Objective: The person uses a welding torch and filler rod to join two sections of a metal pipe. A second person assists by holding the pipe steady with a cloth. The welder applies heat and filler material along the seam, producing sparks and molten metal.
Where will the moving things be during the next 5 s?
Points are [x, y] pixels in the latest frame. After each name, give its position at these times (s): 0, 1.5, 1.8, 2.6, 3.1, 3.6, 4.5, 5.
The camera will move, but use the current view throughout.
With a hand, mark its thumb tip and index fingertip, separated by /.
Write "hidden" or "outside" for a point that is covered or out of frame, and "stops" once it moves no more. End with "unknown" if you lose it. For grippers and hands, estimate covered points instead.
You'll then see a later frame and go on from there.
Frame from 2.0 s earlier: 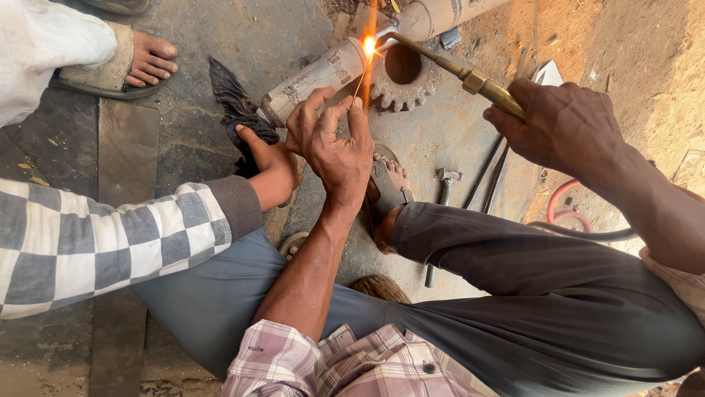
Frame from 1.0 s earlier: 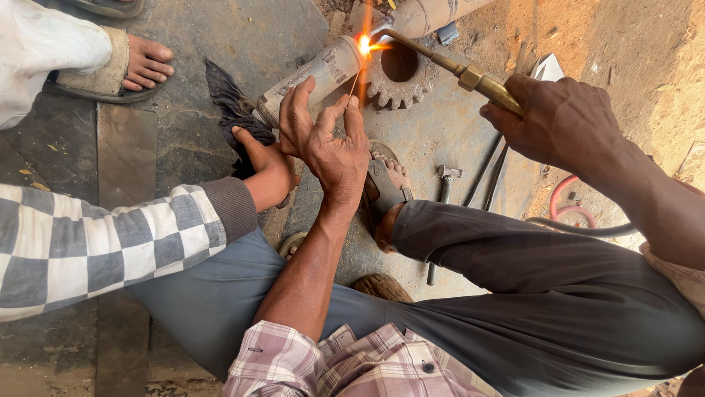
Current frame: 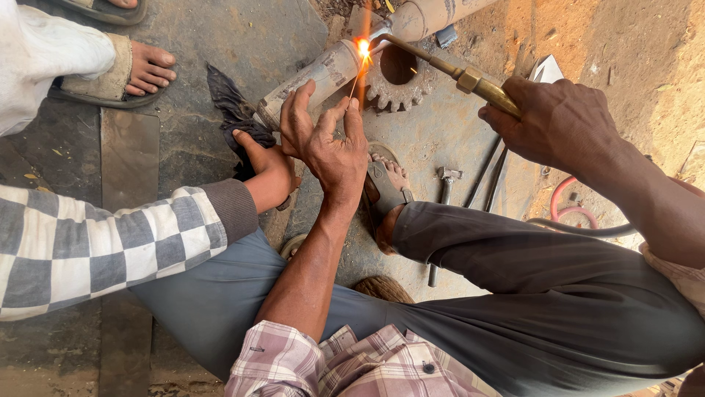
thin metal filler rod: [355, 86] [353, 78] [351, 78] [349, 73] [352, 72] [350, 72] [352, 72] [345, 68]
left hand: [356, 107]/[352, 104] [354, 102]/[349, 97] [352, 100]/[346, 97] [351, 95]/[346, 92] [354, 94]/[348, 92] [353, 95]/[347, 90] [354, 93]/[349, 91] [345, 93]/[340, 93]
right hand: [488, 117]/[518, 120] [487, 116]/[512, 111] [485, 118]/[507, 109] [484, 114]/[510, 109] [485, 117]/[511, 114] [483, 117]/[506, 111] [485, 117]/[509, 113] [475, 114]/[500, 104]

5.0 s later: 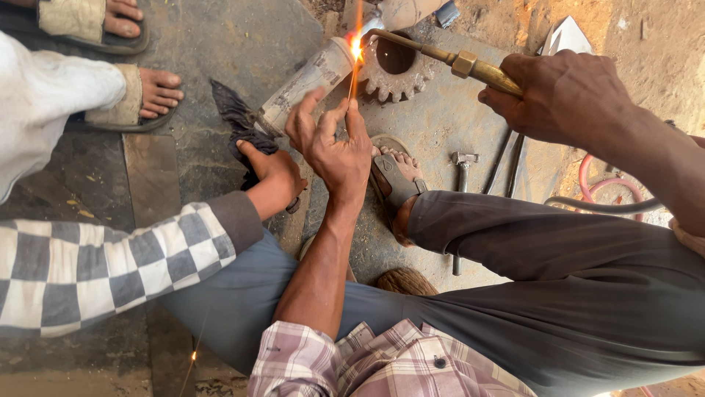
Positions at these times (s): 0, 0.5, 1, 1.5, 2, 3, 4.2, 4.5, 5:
brass gas welding torch: [463, 64] [499, 83] [470, 101] [460, 100] [463, 117] [472, 102] [481, 99] [480, 102] [475, 103]
thin metal filler rod: [351, 85] [301, 188] [343, 201] [338, 161] [338, 125] [340, 114] [346, 121] stops
left hand: [356, 108]/[351, 108] [285, 190]/[272, 177] [323, 205]/[316, 189] [323, 175]/[321, 174] [336, 144]/[331, 147] [346, 134]/[338, 132] [349, 141]/[341, 137] stops
right hand: [488, 101]/[515, 86] [510, 132]/[536, 125] [492, 140]/[518, 135] [483, 138]/[504, 127] [485, 157]/[514, 153] [493, 140]/[528, 134] [504, 134]/[540, 131] [501, 137]/[537, 132] [497, 138]/[532, 133]

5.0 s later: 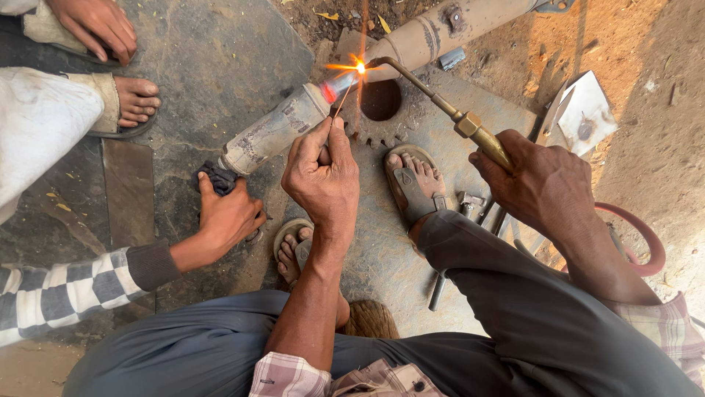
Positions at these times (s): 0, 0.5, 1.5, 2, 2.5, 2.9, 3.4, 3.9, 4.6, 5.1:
brass gas welding torch: [465, 124] [466, 123] [471, 120] [472, 121] [471, 122] [471, 124] [470, 119] [468, 113] [470, 112] [472, 105]
left hand: [338, 123]/[330, 118] [336, 125]/[329, 120] [339, 124]/[333, 120] [342, 125]/[335, 120] [341, 127]/[333, 122] [342, 127]/[335, 122] [343, 127]/[337, 123] [348, 126]/[343, 122] [350, 126]/[348, 131] [342, 119]/[339, 121]
right hand: [475, 162]/[504, 166] [473, 161]/[506, 165] [479, 159]/[505, 164] [478, 160]/[505, 163] [477, 161]/[506, 166] [477, 162]/[505, 165] [476, 158]/[503, 162] [476, 151]/[505, 156] [476, 151]/[505, 152] [480, 146]/[509, 151]

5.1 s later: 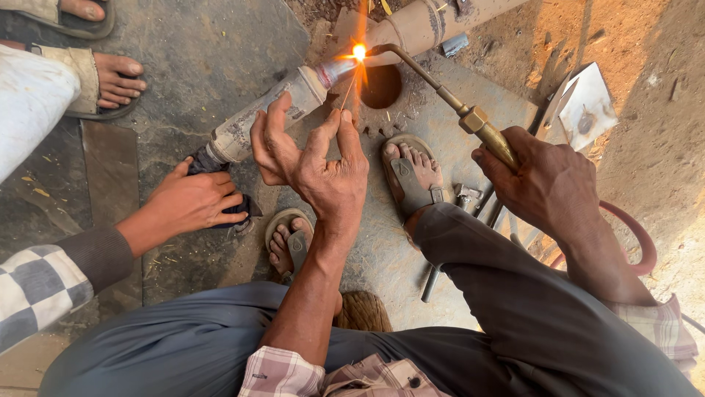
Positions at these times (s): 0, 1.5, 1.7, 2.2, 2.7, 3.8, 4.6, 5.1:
brass gas welding torch: [471, 118] [517, 95] hidden hidden hidden hidden [577, 215] [564, 198]
left hand: [347, 117]/[344, 120] [339, 110]/[316, 89] [395, 214]/[390, 176] outside [220, 297]/[219, 293] outside [252, 160]/[267, 165] [255, 152]/[255, 146]
right hand: [477, 158]/[502, 166] [496, 138]/[507, 143] [417, 110]/[429, 117] [348, 122]/[366, 125] [328, 127]/[348, 128] [326, 139]/[347, 136] [552, 241]/[551, 244] [540, 216]/[537, 227]

